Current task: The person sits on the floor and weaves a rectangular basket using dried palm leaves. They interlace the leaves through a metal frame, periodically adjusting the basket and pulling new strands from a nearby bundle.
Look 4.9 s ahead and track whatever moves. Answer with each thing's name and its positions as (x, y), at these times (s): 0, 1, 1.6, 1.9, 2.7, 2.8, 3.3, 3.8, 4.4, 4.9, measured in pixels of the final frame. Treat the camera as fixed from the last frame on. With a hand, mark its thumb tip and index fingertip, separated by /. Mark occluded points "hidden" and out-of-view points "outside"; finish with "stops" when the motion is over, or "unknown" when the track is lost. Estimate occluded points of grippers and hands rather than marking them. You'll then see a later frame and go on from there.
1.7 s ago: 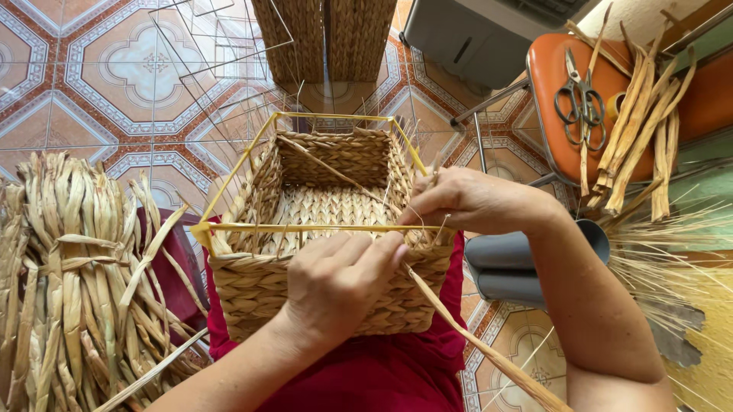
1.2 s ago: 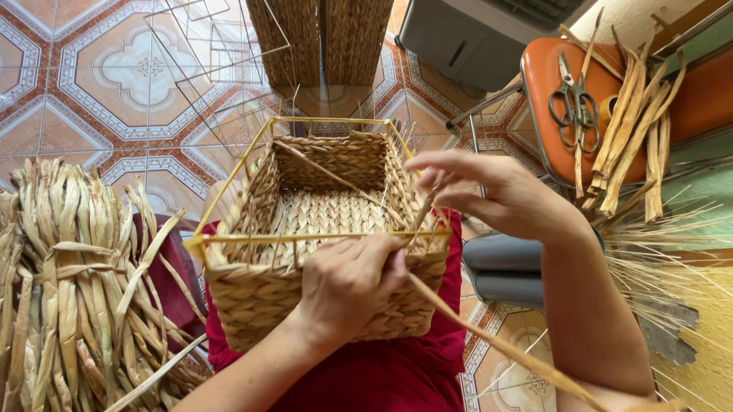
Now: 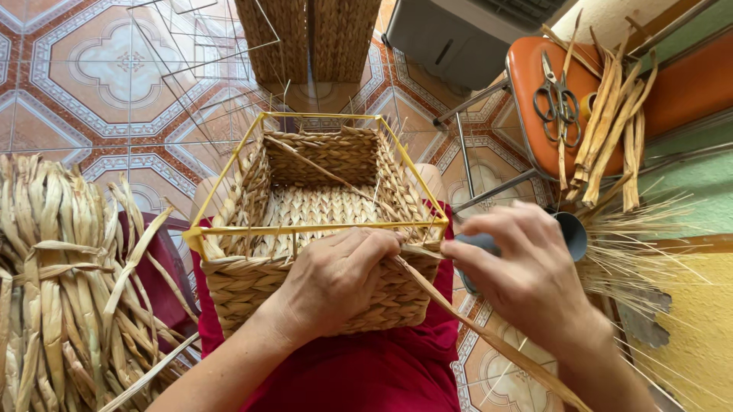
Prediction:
long tan dried leaf strand: (487, 335) (487, 323) (496, 230) (505, 242) (451, 283) (456, 284) (460, 278) stops
long brown dried leaf strand: hidden hidden hidden hidden hidden hidden hidden outside outside (19, 227)
pale flat dried leaf strand: (151, 372) (151, 372) (151, 372) (151, 372) (151, 372) (151, 372) (151, 372) (141, 377) (51, 347) (158, 341)
left hand: (377, 256)/(389, 248) (397, 246)/(399, 237) (411, 246)/(419, 237) (401, 243)/(404, 240) (413, 252)/(414, 238) (419, 252)/(420, 242) (261, 269)/(256, 250) (107, 391)/(107, 384) outside (71, 233)/(71, 219)
right hand: (457, 271)/(441, 251) (409, 266)/(411, 231) (465, 256)/(463, 239) (449, 302)/(462, 257) (444, 260)/(453, 235) (455, 253)/(459, 238) (493, 235)/(489, 223) (573, 204)/(561, 204) (496, 236)/(492, 235) (337, 295)/(320, 270)

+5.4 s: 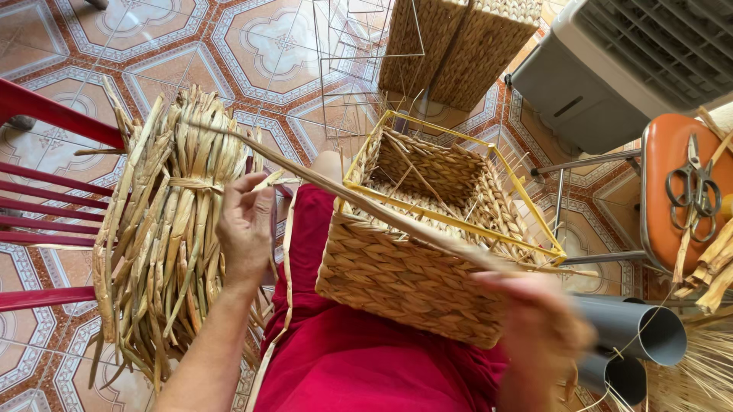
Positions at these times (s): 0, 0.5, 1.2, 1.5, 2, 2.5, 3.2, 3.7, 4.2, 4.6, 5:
woven basket with yellow metal frame: (433, 232) (433, 232) (433, 232) (445, 242) (444, 239) (442, 238) (449, 240) (444, 234) (443, 234) (440, 237) (471, 241)
long tan dried leaf strand: (555, 330) (555, 330) (555, 330) (572, 372) (566, 383) (544, 358) hidden hidden (562, 353) (563, 360) (588, 359)
long brown dried leaf strand: (366, 206) (460, 261) (588, 335) (583, 311) (568, 299) (567, 301) (605, 328) (497, 219) (465, 238) (456, 240) (498, 253)
left hand: (278, 197)/(277, 188) (190, 187)/(195, 184) (344, 268)/(354, 248) (546, 306)/(567, 285) (527, 301)/(541, 297) (533, 294)/(540, 290) (549, 327)/(561, 306) (545, 315)/(553, 299) (551, 310)/(566, 299) (554, 311)/(554, 298) (547, 295)/(577, 271)
right hand: (525, 303)/(518, 280) (725, 321)/(717, 305) (613, 354)/(616, 344) (582, 317)/(590, 306) (567, 315)/(574, 293) (560, 312)/(579, 310) (628, 342)/(646, 332) (556, 309)/(552, 290) (553, 277)/(559, 269) (543, 272)/(561, 265) (591, 295)/(599, 291)

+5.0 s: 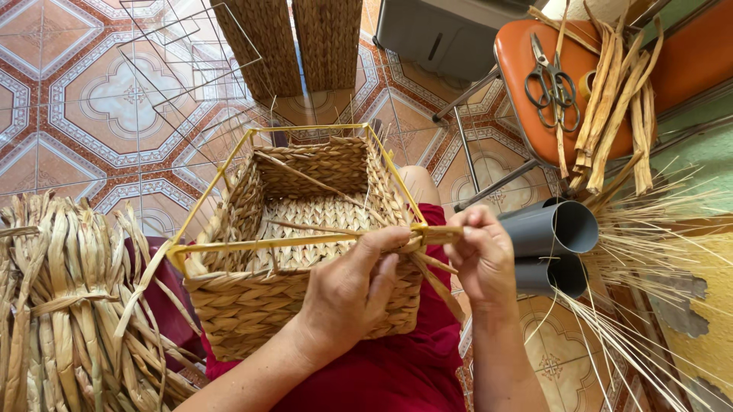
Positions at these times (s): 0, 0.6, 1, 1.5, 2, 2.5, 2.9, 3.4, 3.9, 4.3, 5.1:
woven basket with yellow metal frame: (304, 243) (294, 243) (294, 246) (303, 247) (301, 245) (232, 232) (351, 198) (331, 194) (324, 199) (323, 197) (330, 197)
long brown dried leaf strand: (355, 232) (445, 243) hidden hidden hidden (353, 198) (252, 312) (250, 324) (243, 322) (240, 324) (237, 333)
tapered dried leaf strand: hidden hidden hidden hidden hidden (295, 169) (314, 206) (318, 208) (285, 223) (314, 239) (287, 269)
left hand: (394, 257)/(399, 226) (373, 289)/(378, 268) (403, 266)/(410, 211) (411, 247)/(426, 208) (438, 254)/(419, 235) (271, 191)/(240, 182) (204, 210)/(195, 197) (219, 220)/(209, 207) (208, 219)/(207, 210) (214, 215)/(207, 202) (208, 212)/(201, 208)
right hand: (467, 223)/(471, 217) (488, 223)/(471, 225) (488, 247)/(450, 257) (447, 311)/(491, 260) (434, 232)/(426, 223) (425, 261)/(431, 231) (477, 207)/(482, 186) (475, 251)/(487, 240) (307, 233)/(295, 224) (300, 238)/(295, 222) (235, 208)/(234, 200)

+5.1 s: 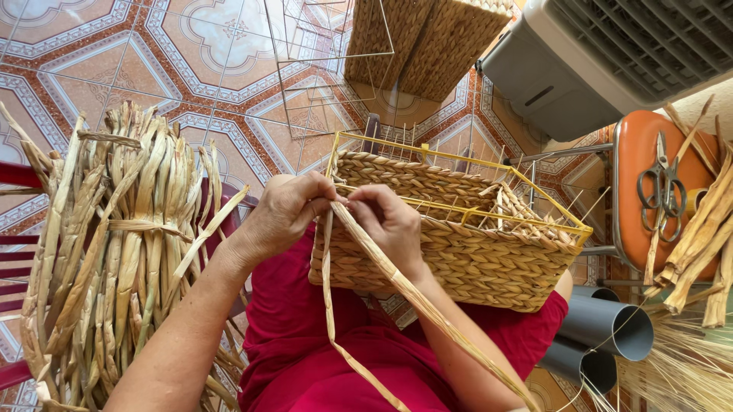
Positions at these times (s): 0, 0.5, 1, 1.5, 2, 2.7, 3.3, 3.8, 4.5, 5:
long brown dried leaf strand: (333, 340) (302, 331) (312, 326) (448, 293) (387, 218) (427, 234) (427, 234) (433, 237) (442, 240) hidden
long golden dried leaf strand: hidden hidden hidden hidden hidden hidden (82, 240) (392, 290) (453, 282) (502, 276)
tapered dried leaf strand: (424, 307) (463, 263) (442, 268) (493, 320) (383, 244) (384, 257) (384, 257) (384, 257) (423, 271) (484, 317)
left hand: (334, 199)/(330, 194) (344, 195)/(341, 194) (343, 189)/(348, 190) (354, 203)/(355, 194) (353, 201)/(357, 196) (174, 187)/(169, 181) (99, 211)/(95, 214) (361, 316)/(361, 305) (350, 202)/(347, 189) (342, 218)/(340, 212)
right hand: (353, 202)/(354, 194) (379, 240)/(398, 208) (336, 271)/(316, 251) (390, 216)/(380, 191) (393, 231)/(405, 201) (495, 241)/(493, 229) (429, 270)/(418, 262) (473, 235)/(459, 225) (635, 268)/(637, 259) (371, 210)/(372, 203)

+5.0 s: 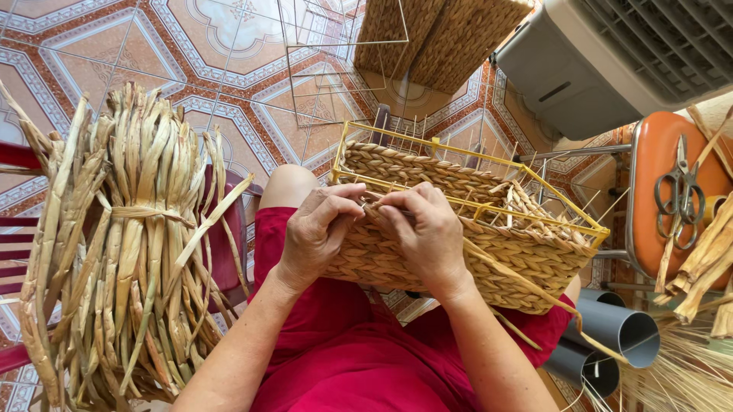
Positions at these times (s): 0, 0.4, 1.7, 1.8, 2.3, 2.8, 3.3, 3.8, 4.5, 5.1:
long golden dried leaf strand: (521, 280) (510, 274) (522, 325) (541, 331) (530, 325) (525, 303) (512, 261) (505, 282) (447, 230) (510, 274)
tapered dried leaf strand: (504, 323) (493, 313) (501, 267) (527, 247) (435, 230) (488, 254) hidden hidden hidden hidden
left hand: (357, 212)/(356, 207) (359, 211)/(359, 204) (380, 198)/(383, 192) (382, 205)/(389, 195) (377, 198)/(366, 179) (397, 188)/(390, 178) (398, 201)/(392, 194) (405, 203)/(406, 195) (399, 202)/(421, 195) (410, 195)/(404, 176)
right hand: (387, 206)/(388, 199) (373, 201)/(381, 196) (408, 234)/(421, 198) (431, 237)/(445, 209) (420, 250)/(441, 228) (431, 264)/(428, 246) (424, 245)/(413, 225) (400, 229)/(405, 220) (456, 241)/(460, 232) (417, 278)/(430, 261)

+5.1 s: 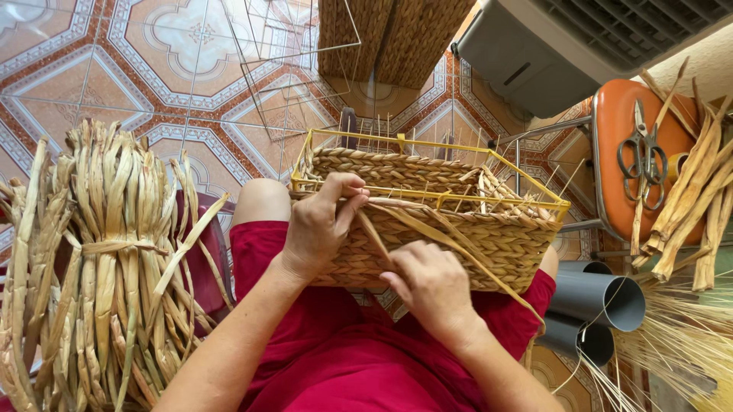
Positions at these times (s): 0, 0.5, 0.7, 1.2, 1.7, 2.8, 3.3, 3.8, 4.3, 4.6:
left hand: (364, 192)/(355, 176) (370, 198)/(363, 196) (364, 197)/(361, 191) (378, 205)/(386, 196) (379, 208)/(372, 186) (401, 196)/(394, 188) (404, 193)/(416, 176) (404, 196)/(402, 188) stops
right hand: (385, 272)/(395, 254) (396, 214)/(395, 204) (380, 206)/(376, 197) (440, 226)/(452, 220) (411, 254)/(432, 233) (402, 232)/(409, 219) (440, 220)/(452, 220) (431, 248)/(436, 239) (433, 202)/(420, 188) (423, 203)/(428, 186)

